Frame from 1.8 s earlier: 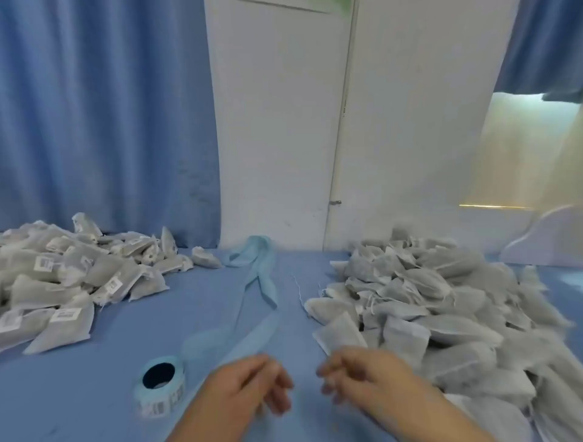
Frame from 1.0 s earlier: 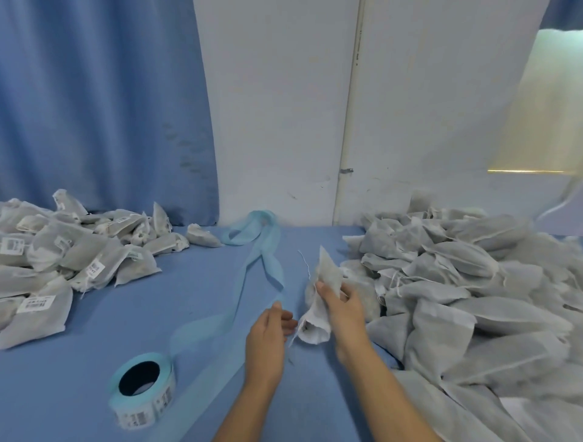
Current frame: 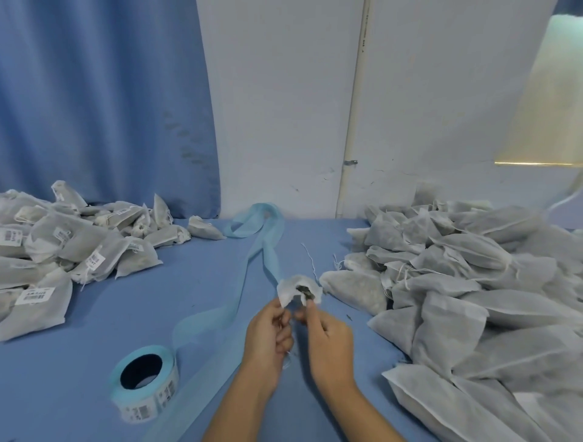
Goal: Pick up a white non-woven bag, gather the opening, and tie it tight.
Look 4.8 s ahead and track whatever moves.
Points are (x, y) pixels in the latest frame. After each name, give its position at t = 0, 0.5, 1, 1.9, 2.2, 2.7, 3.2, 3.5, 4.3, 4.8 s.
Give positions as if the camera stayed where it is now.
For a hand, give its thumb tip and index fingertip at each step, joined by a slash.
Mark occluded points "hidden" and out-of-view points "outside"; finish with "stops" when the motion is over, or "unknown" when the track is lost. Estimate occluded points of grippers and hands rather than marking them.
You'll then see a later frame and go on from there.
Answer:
white non-woven drawstring bag: (299, 291) (301, 291) (312, 293) (310, 296) (307, 294) (314, 295) (289, 290) (288, 295) (302, 301) (307, 304)
left hand: (284, 313)/(293, 308) (293, 323)/(309, 315) (274, 323)/(277, 303) (303, 323)/(305, 295) (293, 326)/(298, 301) (300, 324)/(303, 328) (310, 337)/(312, 322) (304, 327)/(305, 315) (308, 325)/(314, 335) (290, 313)/(296, 324)
right hand: (306, 301)/(294, 332) (293, 314)/(292, 330) (318, 305)/(314, 305) (304, 317)/(300, 319) (302, 316)/(296, 316) (322, 306)/(312, 314) (326, 323)/(313, 303) (325, 329)/(311, 293) (320, 316)/(310, 305) (300, 325)/(296, 328)

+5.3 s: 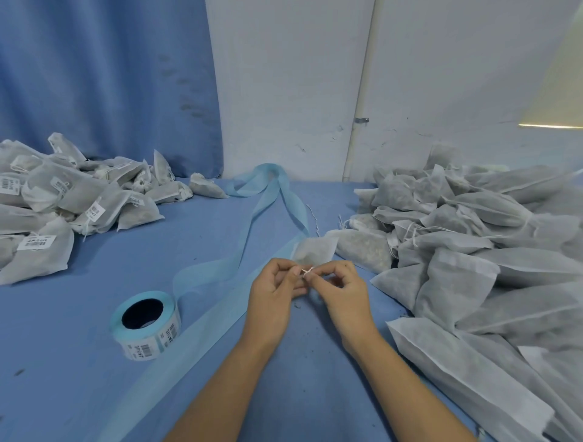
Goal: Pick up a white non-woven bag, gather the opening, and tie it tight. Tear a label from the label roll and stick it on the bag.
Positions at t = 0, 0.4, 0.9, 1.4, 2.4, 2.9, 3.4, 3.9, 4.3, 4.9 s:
white non-woven drawstring bag: (314, 252) (314, 252) (316, 256) (317, 257) (298, 262) (281, 257) (271, 253) (241, 217) (234, 221) (237, 269)
blue roll of barcode labels: (145, 324) (145, 324) (145, 324) (145, 324) (145, 324) (145, 324) (145, 324) (140, 324) (150, 305) (265, 256)
left hand: (297, 267)/(303, 271) (305, 271)/(312, 275) (309, 270)/(314, 272) (310, 270)/(315, 271) (284, 272)/(281, 264) (244, 253)/(248, 249) (280, 248)/(261, 241) (243, 211)/(236, 194) (236, 214)/(235, 206) (230, 272)/(225, 270)
right hand: (306, 275)/(308, 278) (319, 270)/(318, 277) (335, 263)/(330, 262) (331, 258)/(330, 263) (341, 264)/(342, 264) (304, 271)/(301, 270) (295, 270)/(295, 271) (181, 310)/(167, 274) (168, 305)/(159, 272) (262, 267)/(262, 259)

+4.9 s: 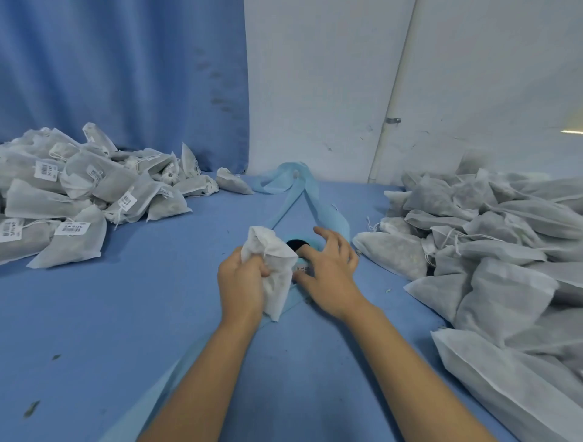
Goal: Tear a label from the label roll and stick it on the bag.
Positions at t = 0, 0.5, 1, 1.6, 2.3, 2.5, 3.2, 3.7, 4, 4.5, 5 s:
white non-woven drawstring bag: (271, 267) (304, 278) (310, 247) (307, 283) (293, 276) (309, 280) (308, 286) (308, 286) (304, 279) (309, 258) (301, 254)
blue roll of barcode labels: (297, 255) (296, 250) (302, 212) (303, 255) (282, 251) stops
white barcode label: hidden hidden hidden hidden (328, 259) (326, 258) (337, 271) (334, 263) (347, 251) (351, 249) (322, 279)
left hand: (264, 269)/(260, 267) (300, 265)/(311, 257) (291, 247)/(305, 247) (291, 274)/(304, 272) (274, 269)/(285, 273) (291, 278)/(314, 262) (296, 290)/(320, 270) (296, 293)/(316, 275) (294, 285)/(314, 257) (312, 262)/(305, 238) (307, 261)/(296, 235)
right hand: (292, 266)/(292, 258) (319, 273)/(315, 246) (317, 286)/(300, 294) (332, 274)/(309, 235) (339, 256)/(339, 254) (338, 254)/(336, 252) (317, 268)/(314, 253) (330, 256)/(326, 256) (351, 254)/(348, 250) (352, 256)/(358, 242) (317, 272)/(322, 270)

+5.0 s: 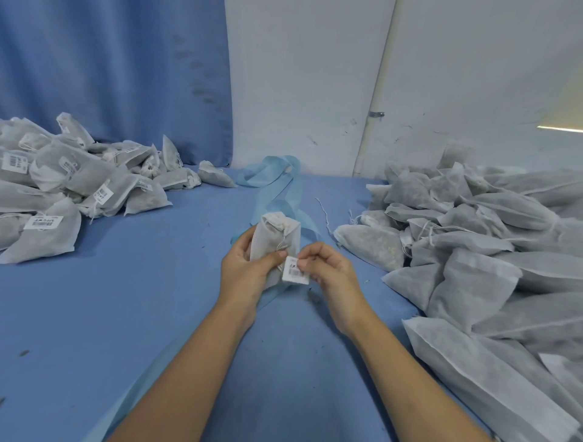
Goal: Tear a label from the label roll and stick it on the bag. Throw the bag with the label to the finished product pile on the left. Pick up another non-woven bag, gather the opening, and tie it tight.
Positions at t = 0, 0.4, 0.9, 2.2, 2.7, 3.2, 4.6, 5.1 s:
white non-woven drawstring bag: (276, 246) (276, 245) (279, 247) (57, 112) (45, 184) stops
white non-woven drawstring bag: (372, 245) (372, 245) (372, 245) (372, 245) (371, 241) (343, 228) (339, 245) (340, 243)
white barcode label: (296, 271) (287, 275) (289, 266) hidden (39, 180) stops
left hand: (285, 253)/(274, 227) (288, 255)/(279, 231) (282, 235)/(280, 231) (236, 204)/(209, 207) (298, 240)/(311, 234) (301, 244)/(297, 214) (318, 280)/(332, 261) (322, 268)/(326, 263)
right hand: (294, 264)/(298, 261) (282, 266)/(288, 266) (278, 261)/(298, 242) (314, 245)/(310, 247) (348, 266)/(355, 252) (356, 258)/(341, 242) (324, 266)/(319, 270) (334, 258)/(330, 260)

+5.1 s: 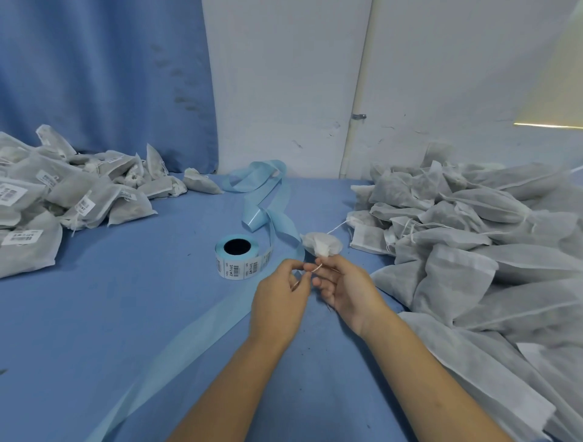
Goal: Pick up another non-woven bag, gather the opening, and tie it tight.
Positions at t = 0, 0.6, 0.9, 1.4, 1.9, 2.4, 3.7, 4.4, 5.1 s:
white non-woven drawstring bag: (321, 244) (321, 242) (308, 233) (305, 242) (309, 248) (308, 251) (315, 251) (314, 252) (300, 253)
left hand: (307, 270)/(311, 265) (309, 278)/(305, 284) (310, 278)/(314, 281) (314, 273)/(319, 271) (304, 266)/(305, 280) (292, 260)/(294, 270) (299, 261)/(307, 269) (303, 262)/(314, 272) (294, 266)/(296, 249)
right hand: (319, 260)/(314, 262) (328, 259)/(329, 269) (326, 283)/(320, 259) (325, 265)/(316, 250) (322, 261)/(318, 254) (299, 272)/(295, 274) (320, 258)/(316, 262) (327, 260)/(326, 266) (338, 264)/(343, 266)

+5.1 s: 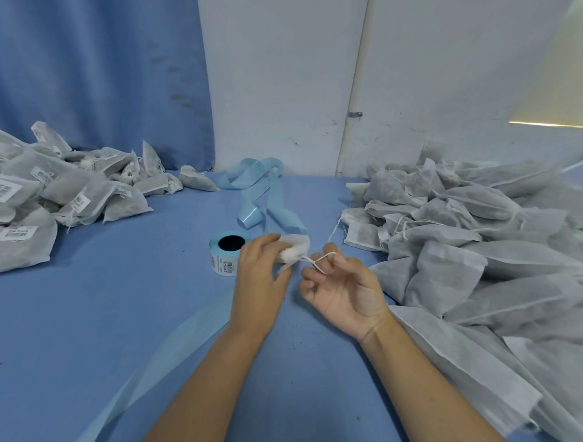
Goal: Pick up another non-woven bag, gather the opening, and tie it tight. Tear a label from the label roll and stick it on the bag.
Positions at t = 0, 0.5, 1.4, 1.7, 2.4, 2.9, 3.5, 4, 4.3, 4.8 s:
white non-woven drawstring bag: (291, 249) (281, 235) (270, 240) (263, 243) (235, 260) (265, 271) (265, 273) (265, 273) (263, 271) (267, 254)
left hand: (288, 262)/(290, 246) (253, 235)/(260, 208) (270, 229)/(263, 234) (265, 234)/(263, 240) (234, 255)/(237, 244) (260, 272)/(275, 250) (266, 272)/(274, 256) (266, 272)/(274, 257) (263, 269)/(272, 253) (269, 247)/(271, 248)
right hand: (328, 259)/(334, 261) (295, 246)/(299, 247) (281, 257)/(279, 260) (293, 260)/(305, 258) (275, 248)/(269, 242) (305, 243)/(300, 243) (287, 263)/(277, 244) (289, 254)/(284, 250) (308, 246)/(303, 246) (309, 251)/(312, 238)

